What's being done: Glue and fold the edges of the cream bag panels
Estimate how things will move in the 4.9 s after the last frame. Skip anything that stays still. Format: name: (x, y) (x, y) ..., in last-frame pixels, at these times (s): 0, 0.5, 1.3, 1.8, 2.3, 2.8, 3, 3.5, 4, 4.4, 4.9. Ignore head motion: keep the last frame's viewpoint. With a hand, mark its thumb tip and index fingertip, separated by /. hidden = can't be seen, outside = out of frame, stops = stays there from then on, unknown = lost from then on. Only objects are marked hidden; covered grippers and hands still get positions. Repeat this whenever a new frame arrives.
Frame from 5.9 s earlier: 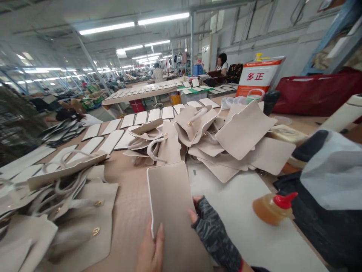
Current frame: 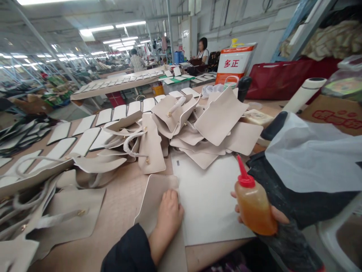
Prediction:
cream bag panel with handle: (161, 230) (161, 229) (161, 227) (161, 225) (161, 225) (162, 226) (162, 225) (162, 224) stops
glue bottle with red nozzle: (254, 206) (220, 198) (203, 191) (200, 186) (200, 186) (204, 196) (205, 203) (212, 222) (217, 233) (220, 242) (234, 216)
left hand: (176, 206)/(177, 197) (177, 202)/(178, 200) (173, 193)/(176, 195) (174, 193)/(177, 196) (175, 193)/(177, 197) (175, 193)/(178, 196) (174, 193)/(178, 195) (174, 192)/(178, 195) (174, 192)/(177, 195) (175, 192)/(177, 194) (177, 200)/(182, 197)
right hand: (266, 204)/(248, 195) (230, 193)/(231, 188) (211, 188)/(213, 178) (209, 183)/(210, 172) (208, 181)/(208, 171) (211, 191)/(212, 180) (213, 197)/(214, 185) (221, 217)/(220, 202) (224, 229)/(222, 212) (228, 236)/(225, 219) (244, 211)/(236, 204)

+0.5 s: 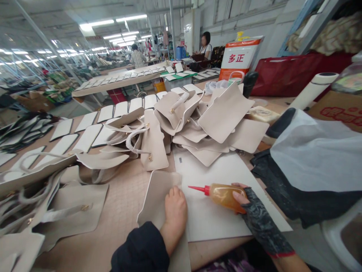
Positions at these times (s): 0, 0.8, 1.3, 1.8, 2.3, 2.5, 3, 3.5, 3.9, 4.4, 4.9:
glue bottle with red nozzle: (225, 196) (207, 188) (205, 183) (205, 183) (209, 194) (211, 200) (218, 220) (223, 231) (227, 239) (240, 214) (231, 192)
left hand: (180, 199)/(181, 197) (176, 190)/(179, 191) (177, 190)/(180, 193) (178, 190)/(180, 193) (177, 190)/(180, 193) (177, 190)/(180, 192) (177, 189)/(180, 191) (177, 189)/(180, 191) (177, 188)/(180, 191) (179, 196)/(185, 194) (181, 214)/(184, 188)
right hand: (235, 191)/(234, 185) (215, 185)/(217, 175) (213, 180)/(214, 169) (212, 178)/(212, 168) (215, 188)/(216, 177) (217, 194)/(217, 183) (225, 214)/(224, 199) (228, 226)/(226, 210) (232, 233)/(228, 217) (249, 209)/(241, 202) (237, 194)/(223, 186)

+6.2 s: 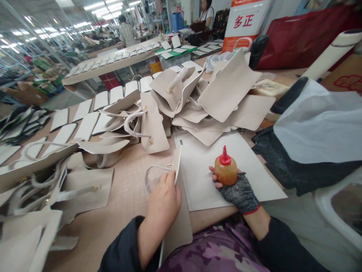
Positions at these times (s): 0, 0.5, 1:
cream bag panel with handle: (176, 200) (168, 202) (166, 203)
left hand: (172, 187)/(175, 174) (163, 186)/(163, 175) (152, 192)/(156, 178)

